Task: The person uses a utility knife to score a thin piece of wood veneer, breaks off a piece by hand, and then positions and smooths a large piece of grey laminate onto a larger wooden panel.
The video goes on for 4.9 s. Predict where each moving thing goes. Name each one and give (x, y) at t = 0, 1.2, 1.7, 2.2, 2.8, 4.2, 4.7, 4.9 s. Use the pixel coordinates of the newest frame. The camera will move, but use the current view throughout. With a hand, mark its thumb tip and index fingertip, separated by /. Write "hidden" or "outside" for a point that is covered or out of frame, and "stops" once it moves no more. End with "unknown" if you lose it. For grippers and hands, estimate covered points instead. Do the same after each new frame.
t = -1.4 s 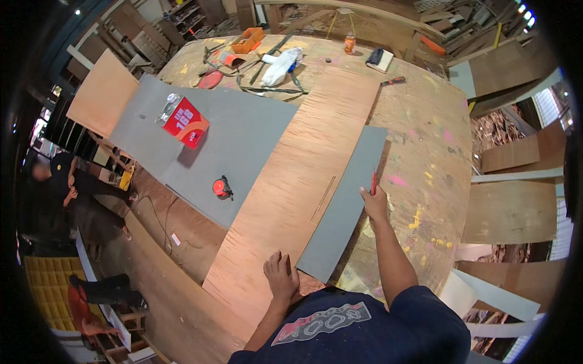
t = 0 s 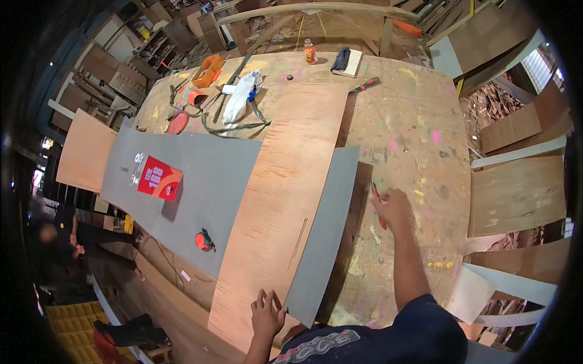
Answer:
red utility knife: (378, 205) (373, 211) (373, 211) (382, 214) (350, 300) (298, 316) (304, 316) (307, 322)
long plywood veneer panel: (281, 209) (281, 180) (284, 187) (281, 202) (261, 252) (250, 269) (266, 257) (266, 263)
long blade tool with red and black handle: (359, 88) (356, 93) (421, 132) stops
left hand: (286, 311)/(272, 293) (288, 312)/(271, 294) (286, 310)/(274, 292) (288, 302)/(277, 285) (273, 327)/(264, 313) (211, 319)/(213, 319) (228, 312)/(225, 306) (232, 323)/(229, 318)
right hand: (379, 197)/(388, 195) (358, 98)/(359, 95) (399, 164)/(410, 157) (375, 237)/(387, 229) (328, 343)/(347, 332) (270, 333)/(281, 332) (282, 323)/(289, 326) (288, 330)/(294, 333)

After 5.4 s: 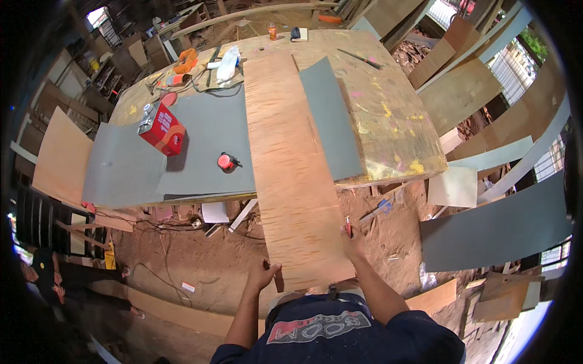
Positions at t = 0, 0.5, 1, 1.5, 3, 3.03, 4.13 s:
red utility knife: (349, 228) (354, 215) (288, 194) (287, 191) (240, 169) stops
long plywood veneer panel: (290, 162) (293, 163) (285, 151) (285, 151) (289, 150) (288, 150) (290, 146)
left hand: (280, 265)/(273, 264) (271, 260)/(266, 254) (240, 213)/(234, 206) (233, 171)/(231, 159) (185, 189)/(174, 180) (187, 188)/(177, 178) (260, 124)/(254, 111)
right hand: (339, 229)/(343, 232) (350, 220)/(357, 219) (294, 207)/(299, 191) (290, 202)/(294, 188) (333, 197)/(353, 193) (332, 199)/(352, 195) (322, 186)/(338, 184)

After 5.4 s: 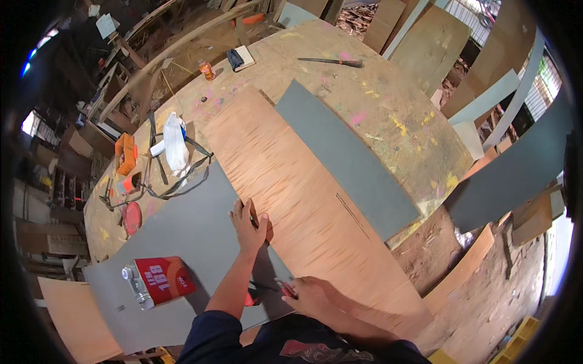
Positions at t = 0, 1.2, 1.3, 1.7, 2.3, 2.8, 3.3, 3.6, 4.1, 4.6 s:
red utility knife: (287, 289) (381, 244) (381, 245) (383, 246) (383, 248) (388, 250) (381, 246) stops
long plywood veneer panel: (305, 209) (296, 202) (296, 201) (297, 198) (296, 200) (296, 197) (308, 203) stops
right hand: (291, 292)/(293, 283) (375, 247)/(381, 231) (375, 248)/(381, 231) (376, 248)/(381, 231) (375, 252)/(380, 232) (382, 252)/(384, 235) (375, 248)/(381, 230) stops

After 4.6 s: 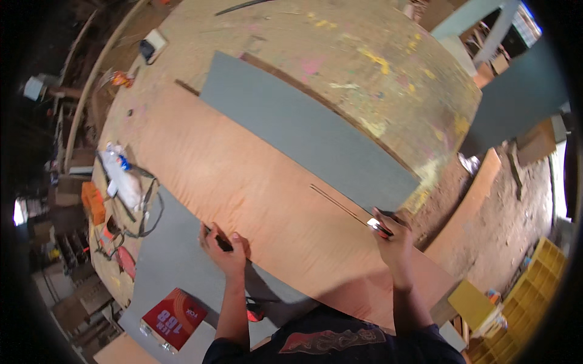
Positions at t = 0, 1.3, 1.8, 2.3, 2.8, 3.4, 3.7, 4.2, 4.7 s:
left hand: (234, 235)/(215, 227) (292, 180)/(240, 138) unknown

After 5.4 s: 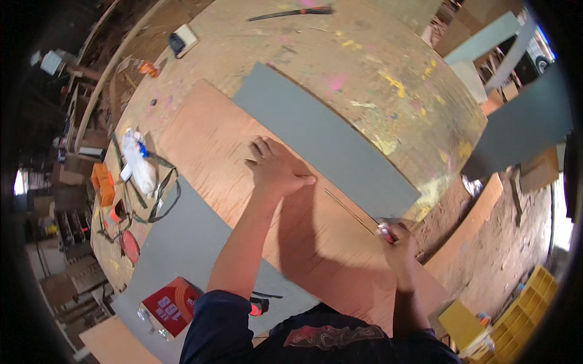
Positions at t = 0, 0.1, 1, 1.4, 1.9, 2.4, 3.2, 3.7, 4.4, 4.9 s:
red utility knife: (387, 234) (402, 221) (243, 97) (238, 101) (244, 104) (295, 155) (395, 236) (278, 111) (255, 110) (335, 178)
long plywood veneer panel: (287, 209) (288, 205) (274, 199) (273, 196) (276, 203) (283, 220) (289, 212) (279, 206) (280, 203) (291, 208)
left hand: (309, 179)/(263, 140) (311, 180)/(265, 139) (314, 177)/(268, 138) (302, 166)/(277, 137) (286, 180)/(273, 144) (282, 172)/(258, 138) (309, 176)/(261, 138) (314, 179)/(268, 140) (312, 170)/(273, 136) (309, 176)/(267, 137)
right hand: (380, 230)/(384, 223) (386, 222)/(392, 215) (249, 103)/(248, 96) (248, 106)/(242, 99) (246, 110)/(247, 111) (306, 170)/(301, 158) (407, 254)/(398, 232) (288, 117)/(291, 112) (264, 123)/(264, 111) (347, 191)/(346, 181)

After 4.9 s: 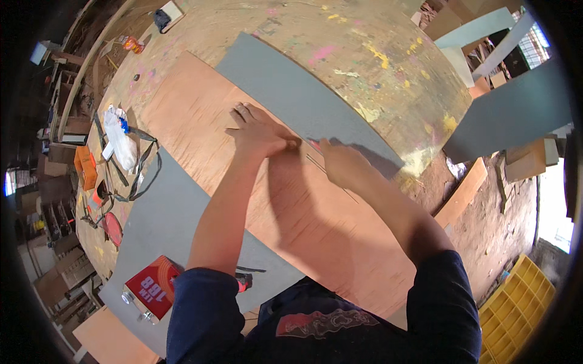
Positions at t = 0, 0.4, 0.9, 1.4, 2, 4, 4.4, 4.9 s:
red utility knife: (316, 146) (293, 108) (220, 68) (222, 69) (253, 95) (394, 183) (355, 143) (430, 115)
long plywood veneer panel: (271, 177) (268, 179) (254, 170) (256, 170) (263, 174) (274, 184) (272, 176) (273, 174)
narrow grey laminate strip: (310, 100) (310, 100) (310, 100) (310, 100) (310, 100) (310, 100) (294, 109) (334, 77)
left hand: (290, 144)/(248, 106) (289, 147)/(244, 106) (273, 130)/(247, 107) (276, 129)/(252, 106) (294, 149)/(252, 105) (284, 145)/(244, 107) (286, 134)/(249, 103) (292, 141)/(248, 107)
right hand: (329, 158)/(328, 149) (306, 123)/(306, 115) (226, 78)/(230, 77) (232, 80)/(234, 80) (260, 108)/(265, 96) (398, 192)/(393, 176) (357, 157)/(362, 152) (401, 132)/(412, 134)

